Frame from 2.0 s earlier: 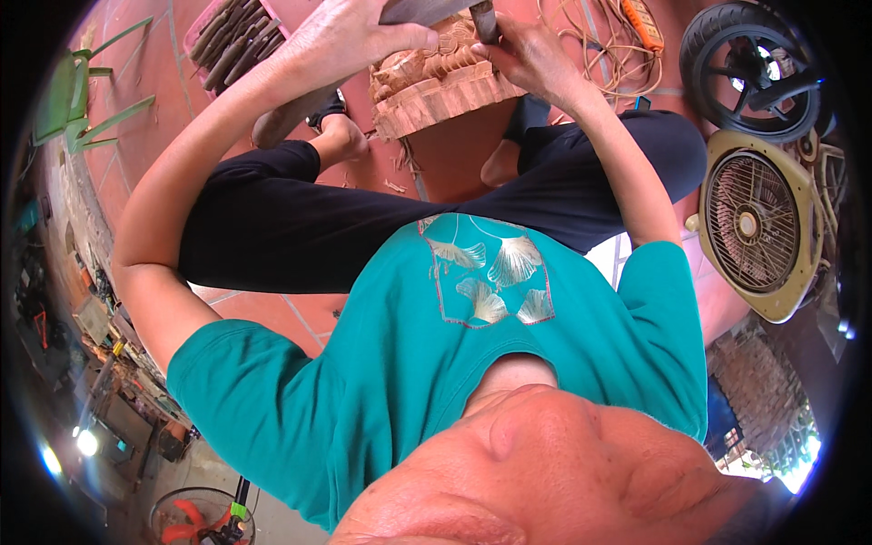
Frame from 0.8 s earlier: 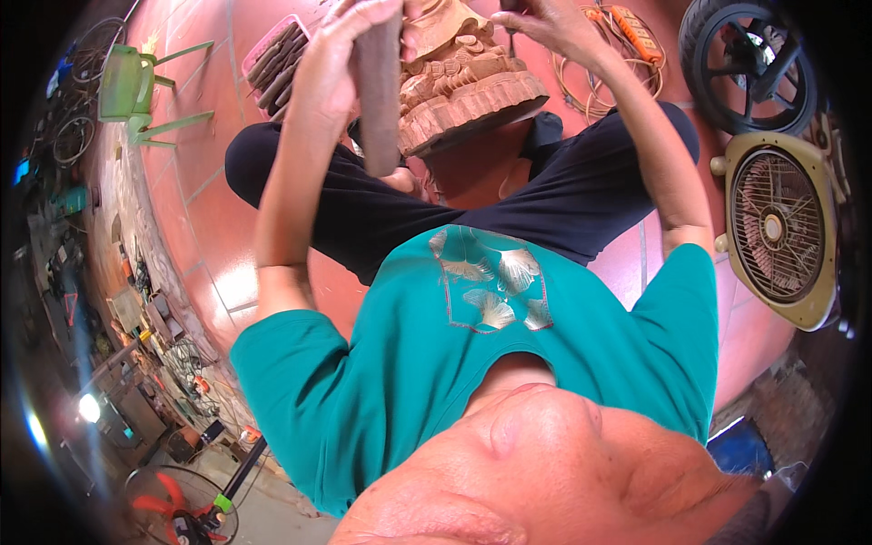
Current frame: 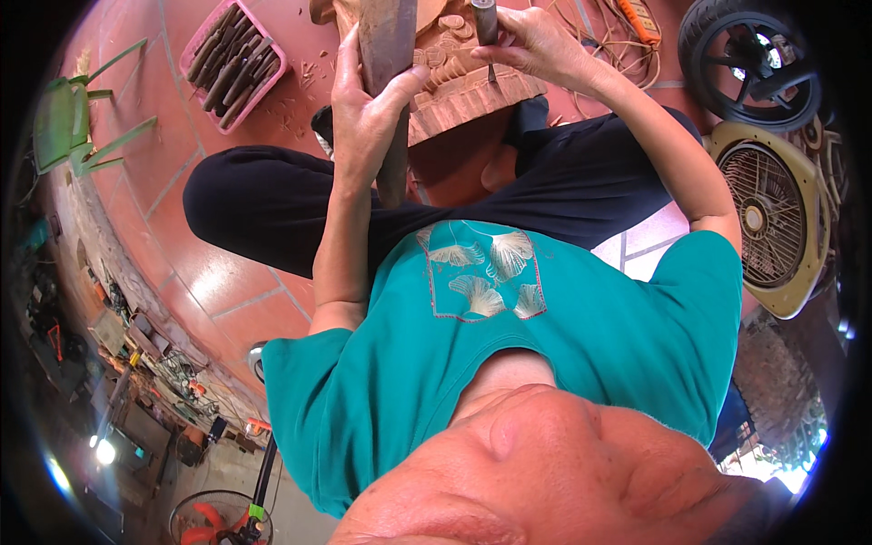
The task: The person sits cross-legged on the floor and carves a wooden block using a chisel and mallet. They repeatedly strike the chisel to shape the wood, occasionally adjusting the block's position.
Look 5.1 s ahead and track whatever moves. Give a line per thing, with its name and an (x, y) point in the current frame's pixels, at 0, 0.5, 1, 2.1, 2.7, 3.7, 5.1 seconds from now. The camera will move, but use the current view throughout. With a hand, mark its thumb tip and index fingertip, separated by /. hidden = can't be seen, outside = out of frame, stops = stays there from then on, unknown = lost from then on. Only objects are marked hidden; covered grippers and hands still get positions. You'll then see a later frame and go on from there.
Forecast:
long wooden mallet: (388, 65) (388, 73) (437, 80) (406, 88) (433, 87) (408, 85) (430, 89)
left hand: (419, 67)/(378, 20) (418, 73)/(373, 18) (452, 112)/(414, 21) (438, 104)/(368, 14) (450, 124)/(420, 30) (442, 101)/(389, 22) (448, 125)/(414, 31)
right hand: (478, 53)/(459, 15) (478, 61)/(475, 34) (475, 65)/(489, 48) (482, 53)/(483, 33) (475, 64)/(491, 46) (487, 35)/(485, 18) (475, 61)/(485, 47)

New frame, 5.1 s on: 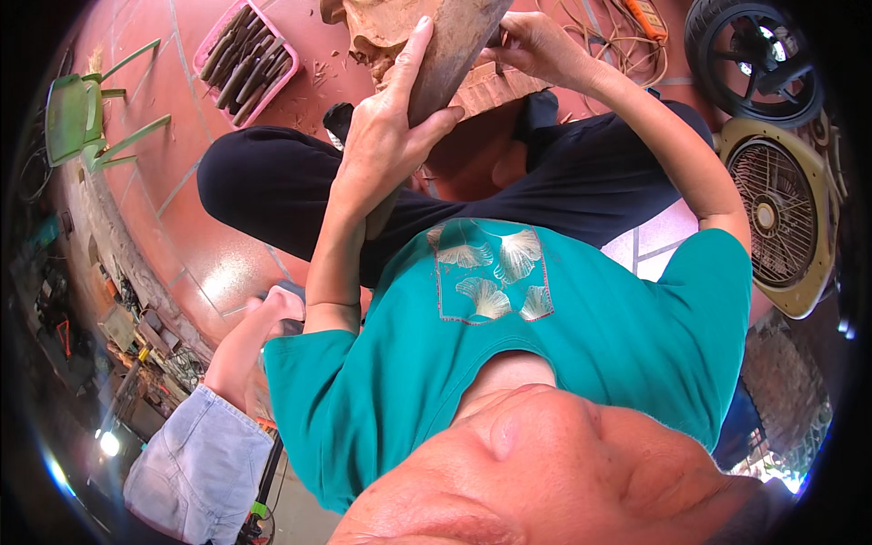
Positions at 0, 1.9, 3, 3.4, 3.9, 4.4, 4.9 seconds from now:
long wooden mallet: (436, 79) (426, 92) (408, 85) (380, 95) (398, 87) (395, 88) (414, 91)
carving chisel: (496, 41) (492, 58) (473, 53) (473, 50) (509, 16) (484, 42) (475, 50)
left hand: (455, 114)/(420, 24) (454, 118)/(412, 20) (437, 107)/(379, 24) (427, 108)/(364, 26) (429, 102)/(375, 29) (427, 100)/(370, 31) (435, 119)/(392, 37)
right hand: (482, 56)/(491, 42) (487, 75)/(490, 55) (475, 73)/(470, 49) (476, 70)/(472, 47) (497, 29)/(501, 12) (478, 66)/(481, 48) (472, 70)/(478, 52)

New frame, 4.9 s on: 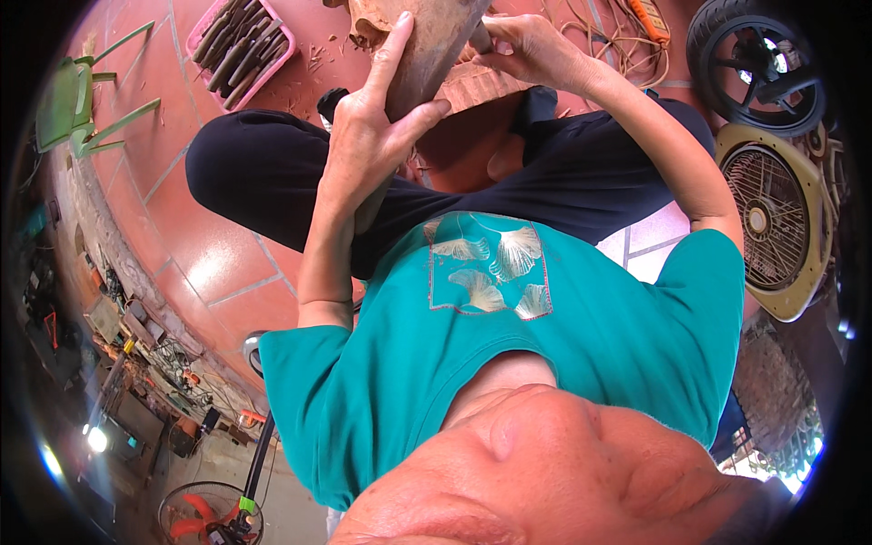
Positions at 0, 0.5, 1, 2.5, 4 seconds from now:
long wooden mallet: (420, 75) (389, 73) (394, 71) (406, 76) (316, 99)
carving chisel: (481, 40) (498, 17) (472, 36) (486, 35) (459, 48)
left hand: (440, 106)/(402, 19) (427, 86)/(367, 10) (425, 87)/(370, 11) (431, 111)/(388, 31) (371, 103)/(279, 42)
right hand: (477, 59)/(485, 42) (490, 35)/(496, 17) (473, 61)/(474, 39) (481, 56)/(487, 39) (467, 67)/(446, 41)

